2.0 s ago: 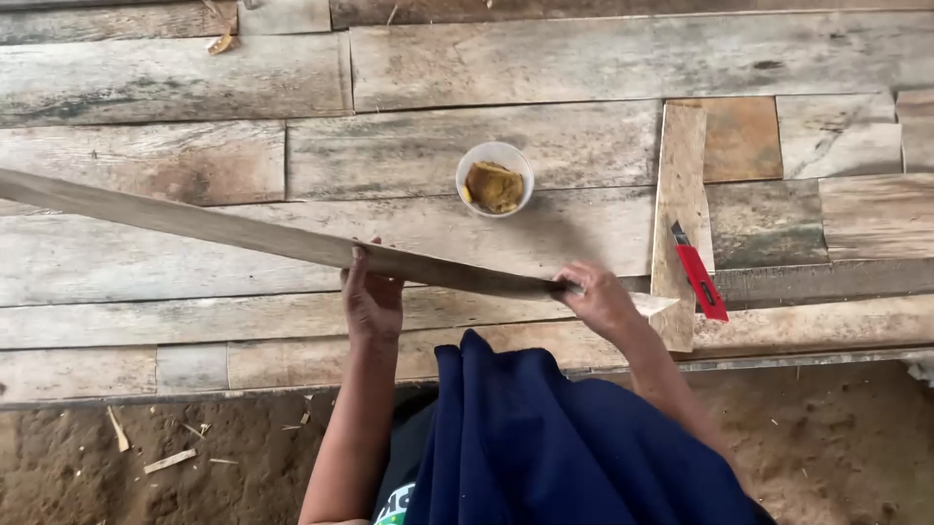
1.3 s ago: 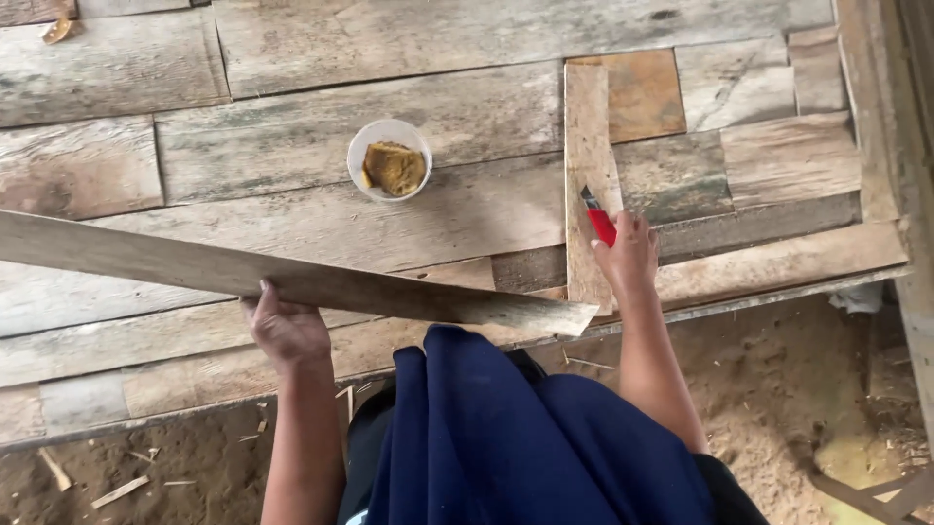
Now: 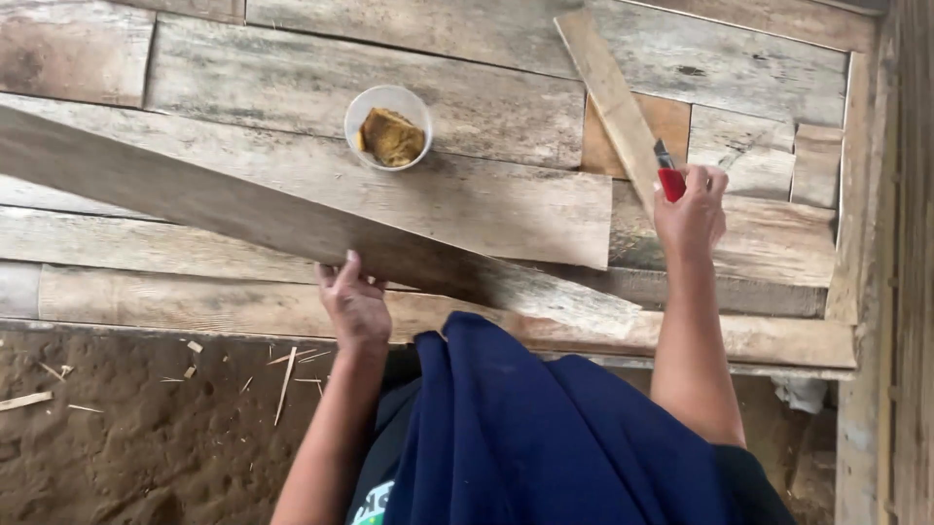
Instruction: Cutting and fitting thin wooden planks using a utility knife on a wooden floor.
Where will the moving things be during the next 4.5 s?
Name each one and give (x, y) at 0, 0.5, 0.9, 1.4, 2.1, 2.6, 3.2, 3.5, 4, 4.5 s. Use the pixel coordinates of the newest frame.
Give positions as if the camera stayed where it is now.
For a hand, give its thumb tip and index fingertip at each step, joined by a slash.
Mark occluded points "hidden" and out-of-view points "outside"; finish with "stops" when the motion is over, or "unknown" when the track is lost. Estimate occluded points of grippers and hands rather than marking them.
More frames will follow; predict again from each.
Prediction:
long thin wooden plank: (277, 222) (396, 239) (533, 267) (646, 295) (666, 302) (665, 300) (662, 290) (684, 283) (703, 298) (709, 326)
short wooden plank: (619, 117) (589, 137) (589, 137) (589, 137) (589, 137) (589, 137) (589, 137) (589, 137) (596, 130) (695, 151)
red utility knife: (673, 185) (630, 261) (642, 267) (663, 275) (679, 273) (673, 274) (703, 275) (708, 259) (647, 207) (702, 255)
left hand: (351, 251)/(329, 247) (423, 255)/(414, 247) (506, 283)/(512, 282) (535, 310)/(541, 324) (510, 288)/(490, 249) (508, 287)/(486, 249) (510, 285)/(485, 244) (524, 286)/(514, 242) (493, 280)/(479, 239) (484, 260)/(483, 244)
right hand: (662, 191)/(681, 174) (613, 276)/(608, 265) (619, 272)/(629, 283) (638, 281)/(649, 291) (665, 288)/(663, 281) (655, 284)/(657, 280) (682, 281)/(686, 275) (689, 266)/(693, 258) (635, 214)/(653, 206) (697, 239)/(708, 237)

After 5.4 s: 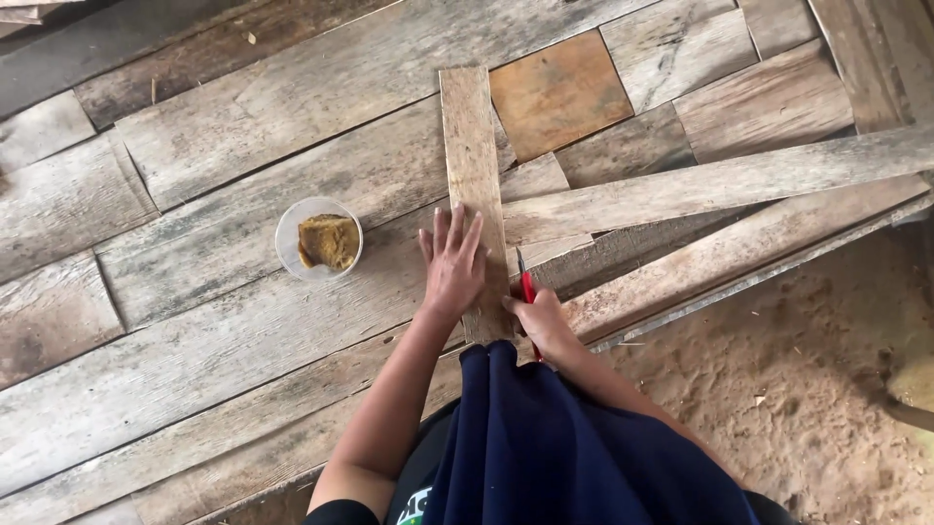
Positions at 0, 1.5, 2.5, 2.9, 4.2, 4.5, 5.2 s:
short wooden plank: (474, 201) (485, 179) (473, 173) stops
red utility knife: (530, 300) (542, 252) (515, 266) (539, 260) (521, 271) (521, 284) (524, 305)
left hand: (489, 251)/(481, 217) (491, 272)/(491, 214) (490, 273)/(491, 218) (489, 271)/(490, 217) (486, 272)/(490, 222) stops
right hand: (501, 299)/(504, 297) (529, 233)/(538, 228) (502, 257)/(512, 230) (529, 235)/(537, 230) (503, 236)/(510, 235) (506, 254)/(513, 252) (510, 278)/(518, 278)

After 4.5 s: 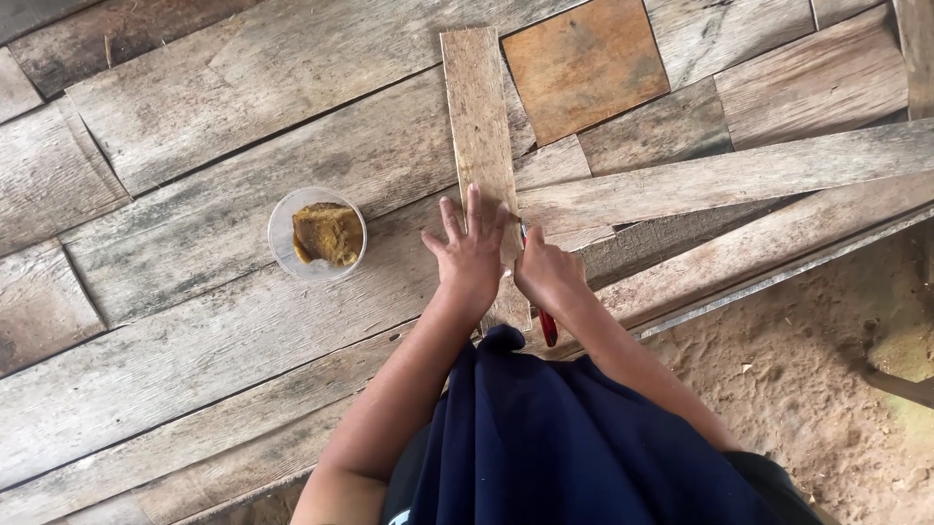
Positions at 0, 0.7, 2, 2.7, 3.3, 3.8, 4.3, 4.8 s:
short wooden plank: (486, 175) (483, 177) (478, 176) (476, 181) (473, 179) (475, 177) (497, 187) (442, 185)
red utility knife: (537, 287) (540, 309) (537, 298) (531, 258) (527, 277) (534, 308) (553, 241) (552, 233)
left hand: (488, 266)/(501, 211) (490, 268)/(500, 205) (475, 260)/(496, 208) (494, 269)/(492, 209) (474, 262)/(492, 210) (482, 267)/(493, 205) (508, 260)/(477, 196) (433, 235)/(410, 186)
right hand: (521, 256)/(527, 250) (525, 281)/(533, 277) (519, 268)/(527, 264) (509, 227)/(521, 225) (503, 250)/(515, 244) (520, 280)/(529, 277) (536, 254)/(546, 223) (539, 248)/(549, 208)

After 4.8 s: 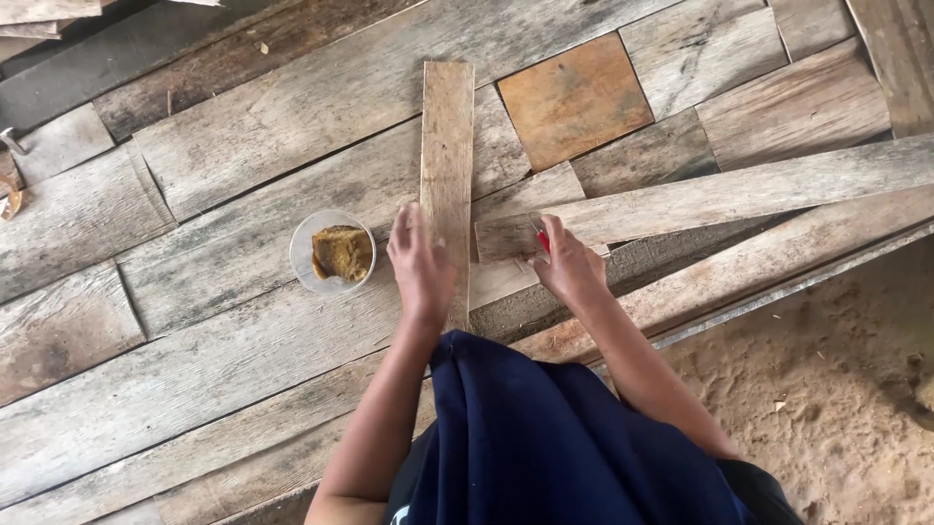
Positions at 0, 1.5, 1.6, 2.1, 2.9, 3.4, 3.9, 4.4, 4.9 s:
long thin wooden plank: (718, 197) (733, 200) (738, 202) (682, 226) (600, 254) (601, 250) (589, 255) (594, 261) (603, 261)
short wooden plank: (445, 197) (425, 212) (423, 217) (385, 206) (345, 206) stops
red utility knife: (547, 245) (564, 234) (578, 240) (555, 262) (496, 291) (493, 279) (537, 229) (534, 235) (530, 250)
small wooden offcut: hidden (407, 247) (405, 251) (318, 245) stops
left hand: (437, 242)/(417, 197) (457, 257)/(456, 238) (467, 276)/(469, 259) (410, 329)/(408, 281) (402, 338)/(382, 328) (396, 339)/(385, 326) (396, 340)/(385, 325) (395, 339)/(382, 326) (397, 335)/(377, 330)
right hand: (535, 260)/(543, 223) (563, 253)/(557, 219) (581, 263)/(566, 211) (561, 281)/(533, 235) (488, 302)/(459, 270) (492, 288)/(488, 267) (539, 254)/(541, 246) (533, 259)/(537, 249) (528, 264)/(529, 254)

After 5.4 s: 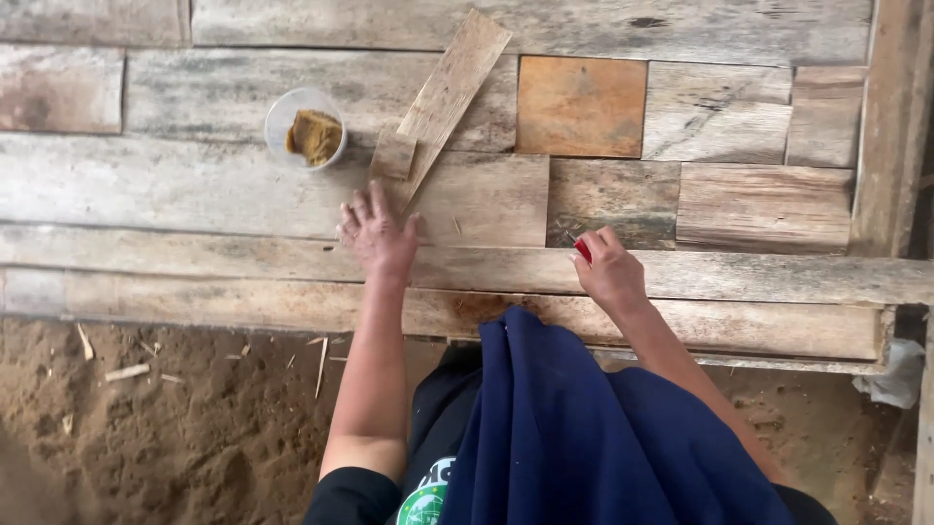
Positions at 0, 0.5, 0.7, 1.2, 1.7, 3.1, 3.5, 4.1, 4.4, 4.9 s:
long thin wooden plank: (657, 274) (524, 267) stops
short wooden plank: (433, 117) (461, 93) (554, 78) (713, 209) (773, 249) (755, 249) (752, 251) (752, 252) (753, 253) (731, 255)
red utility knife: (585, 252) (560, 268) (560, 269) (705, 354) (736, 361) (702, 371) (703, 376) (705, 381) (710, 382) (726, 352)
small wooden offcut: (393, 156) (418, 156) (406, 142) stops
left hand: (418, 221)/(376, 187) (433, 207)/(409, 184) (544, 229)/(510, 188) (636, 294)/(657, 272) (661, 309)/(682, 267) (683, 308)/(698, 272) (679, 308)/(693, 273) (679, 311)/(693, 275) (676, 311)/(698, 285) (675, 330)/(688, 281)
right hand: (576, 261)/(581, 246) (535, 265)/(548, 252) (525, 274)/(548, 244) (689, 334)/(691, 339) (717, 355)/(741, 336) (668, 354)/(713, 331) (671, 359)/(714, 333) (672, 361)/(715, 335) (682, 360)/(716, 335) (725, 336)/(720, 335)

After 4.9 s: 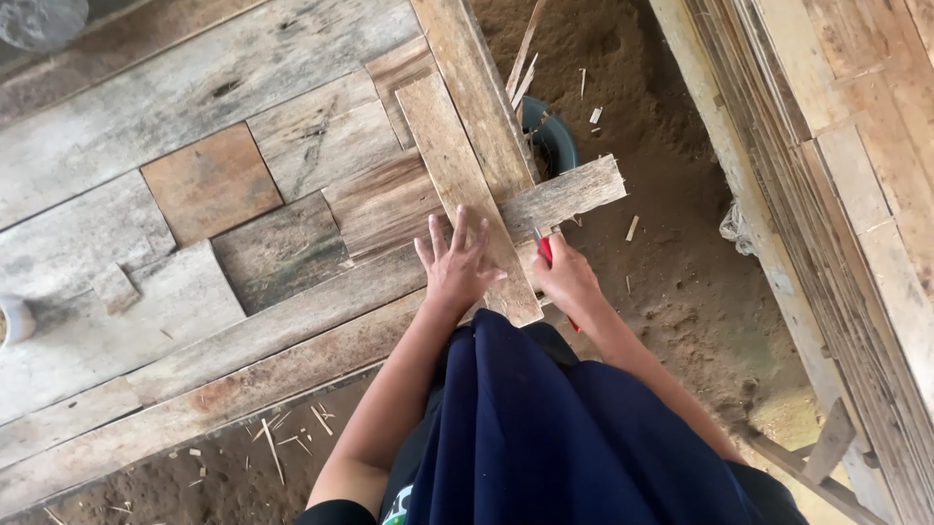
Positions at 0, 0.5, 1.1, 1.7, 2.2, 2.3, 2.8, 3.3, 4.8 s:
short wooden plank: (467, 197) (465, 194) (465, 197) (464, 194) (465, 190) (466, 189) (463, 190) (455, 185) (388, 174)
red utility knife: (555, 271) (541, 278) (544, 266) (522, 252) (523, 250) (524, 252) (526, 261) (525, 238) (425, 235)
left hand: (502, 277)/(487, 225) (501, 276)/(486, 223) (497, 277)/(485, 225) (501, 275)/(487, 226) (499, 272)/(488, 222) (498, 272)/(488, 220) (498, 271)/(485, 220) (427, 254)/(405, 221) (331, 277)/(299, 252)
right hand: (540, 260)/(547, 257) (527, 282)/(534, 274) (528, 260)/(536, 260) (505, 238)/(514, 234) (514, 234)/(515, 230) (516, 238)/(518, 234) (515, 244)/(522, 232) (501, 226)/(513, 226) (410, 234)/(416, 212)

